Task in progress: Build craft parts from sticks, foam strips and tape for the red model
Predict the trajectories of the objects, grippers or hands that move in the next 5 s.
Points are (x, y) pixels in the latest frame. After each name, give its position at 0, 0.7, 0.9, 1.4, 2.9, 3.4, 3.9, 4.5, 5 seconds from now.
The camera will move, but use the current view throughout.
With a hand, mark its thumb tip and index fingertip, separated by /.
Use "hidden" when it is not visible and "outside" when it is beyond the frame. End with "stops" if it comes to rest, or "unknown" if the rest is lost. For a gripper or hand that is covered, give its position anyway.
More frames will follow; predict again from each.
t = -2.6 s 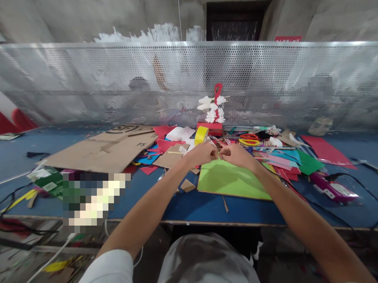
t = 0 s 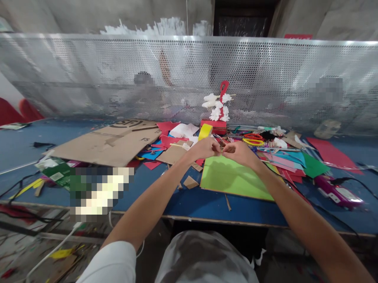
thin wooden stick: (221, 153) (221, 152) (222, 153) (222, 152) (225, 148) (224, 147) (223, 146) stops
left hand: (218, 155)/(220, 155) (218, 154)/(220, 155) (218, 154)/(220, 153) (221, 153)/(220, 152) (220, 149)/(222, 149) (218, 148)/(222, 149) (216, 147)/(221, 146) (220, 146)/(222, 145) (216, 144)/(214, 146)
right hand: (222, 155)/(223, 156) (223, 154)/(222, 155) (224, 154)/(223, 155) (225, 153)/(225, 151) (230, 150)/(226, 151) (228, 149)/(225, 151) (229, 147)/(226, 146) (229, 145)/(226, 147) (232, 144)/(232, 146)

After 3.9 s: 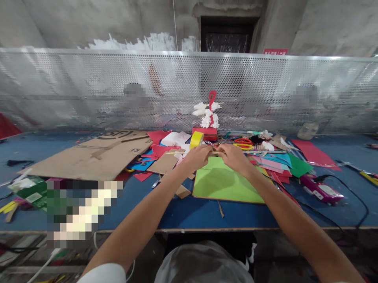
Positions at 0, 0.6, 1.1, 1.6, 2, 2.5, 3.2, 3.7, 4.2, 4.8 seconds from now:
thin wooden stick: (214, 153) (214, 152) (214, 150) (214, 150) (214, 148) (213, 150) (215, 152) (212, 155) (209, 150) (207, 146)
left hand: (207, 154)/(212, 153) (210, 153)/(213, 152) (207, 151)/(205, 152) (208, 150)/(208, 152) (209, 150)/(209, 149) (208, 150)/(207, 151) (212, 154)/(212, 153) (209, 157)/(208, 157) (194, 152)/(192, 155) (184, 147)/(183, 149)
right hand: (219, 153)/(216, 152) (219, 152)/(217, 153) (222, 150)/(222, 152) (224, 149)/(223, 152) (224, 148)/(224, 150) (225, 148)/(224, 151) (219, 152)/(218, 153) (216, 156)/(216, 157) (224, 150)/(223, 151) (232, 147)/(229, 148)

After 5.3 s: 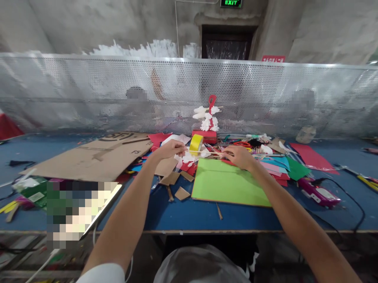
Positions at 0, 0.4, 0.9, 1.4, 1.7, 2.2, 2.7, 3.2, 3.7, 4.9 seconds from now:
thin wooden stick: (208, 153) (211, 157) (206, 169) stops
yellow tape roll: (197, 143) (197, 143) (197, 143) (202, 136) (221, 147) (219, 147) (216, 149) (212, 149) (195, 137) (190, 143)
left hand: (187, 149)/(185, 154) (185, 140)/(185, 145) (192, 147)/(192, 140) (204, 148)/(199, 142) (216, 160)/(216, 149) (212, 149)/(213, 135) (211, 145)/(211, 146) (206, 138)/(208, 138) (194, 118)/(197, 119) (192, 125)/(194, 127)
right hand: (223, 154)/(221, 154) (219, 158)/(218, 162) (210, 170)/(211, 171) (208, 159)/(207, 153) (219, 148)/(218, 148) (218, 150)/(217, 150) (216, 150)/(216, 152) (208, 142)/(209, 143) (195, 136)/(196, 135) (237, 147)/(232, 143)

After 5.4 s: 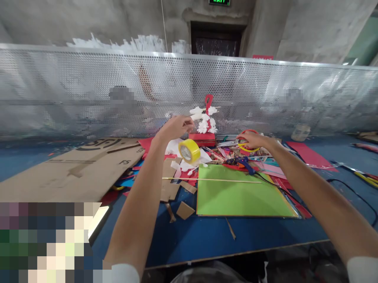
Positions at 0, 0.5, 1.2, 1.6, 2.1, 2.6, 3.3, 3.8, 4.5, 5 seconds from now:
yellow tape roll: (190, 152) (193, 156) (192, 157) (188, 160) (192, 160) (189, 158) (185, 155) stops
red and yellow scissors: (247, 144) (239, 145) (224, 146) (234, 145) (242, 151) (246, 151) stops
strip of clear tape: (190, 134) (192, 135) (193, 135) (186, 131) (192, 144) (190, 134) (190, 129) (195, 136) (212, 148) (214, 162)
left hand: (192, 127)/(193, 130) (194, 126)/(195, 129) (196, 127)/(197, 129) (188, 114)/(189, 116) (196, 142)/(195, 143) (191, 130)/(191, 132) (194, 124)/(193, 125) (198, 139)/(201, 135) (211, 154)/(215, 145) (212, 155)/(213, 156)

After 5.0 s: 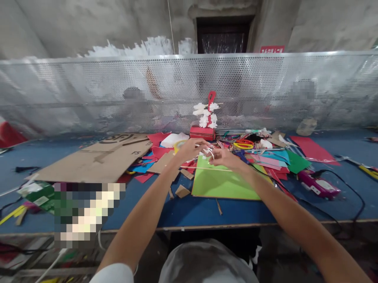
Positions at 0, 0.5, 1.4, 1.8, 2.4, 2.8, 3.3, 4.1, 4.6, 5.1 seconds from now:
thin wooden stick: (206, 168) (206, 168) (206, 168) (208, 169) (207, 158) stops
strip of clear tape: (209, 152) (208, 153) (212, 150) (214, 149) (216, 149) (215, 148) (212, 149) stops
left hand: (207, 146)/(208, 147) (207, 147)/(209, 144) (209, 165)/(212, 165) (212, 175)/(210, 171) (209, 160)/(211, 161) (212, 156)/(212, 160) (210, 158)/(214, 152) (208, 159)/(215, 151) (205, 160)/(213, 151) (205, 160)/(211, 153)
right hand: (210, 164)/(207, 157) (208, 162)/(208, 158) (217, 150)/(217, 146) (218, 148)/(218, 145) (219, 149)/(218, 145) (219, 149)/(217, 145) (217, 153)/(215, 148) (215, 154)/(215, 150) stops

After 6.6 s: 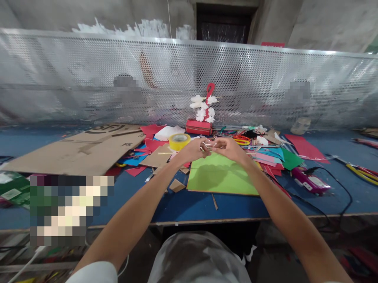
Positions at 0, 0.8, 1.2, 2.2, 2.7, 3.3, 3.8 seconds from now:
left hand: (209, 155)/(210, 148) (203, 150)/(207, 150) (204, 149)/(207, 150) (209, 149)/(206, 151) (207, 148)/(207, 149) (203, 146)/(204, 136) (209, 148)/(209, 145)

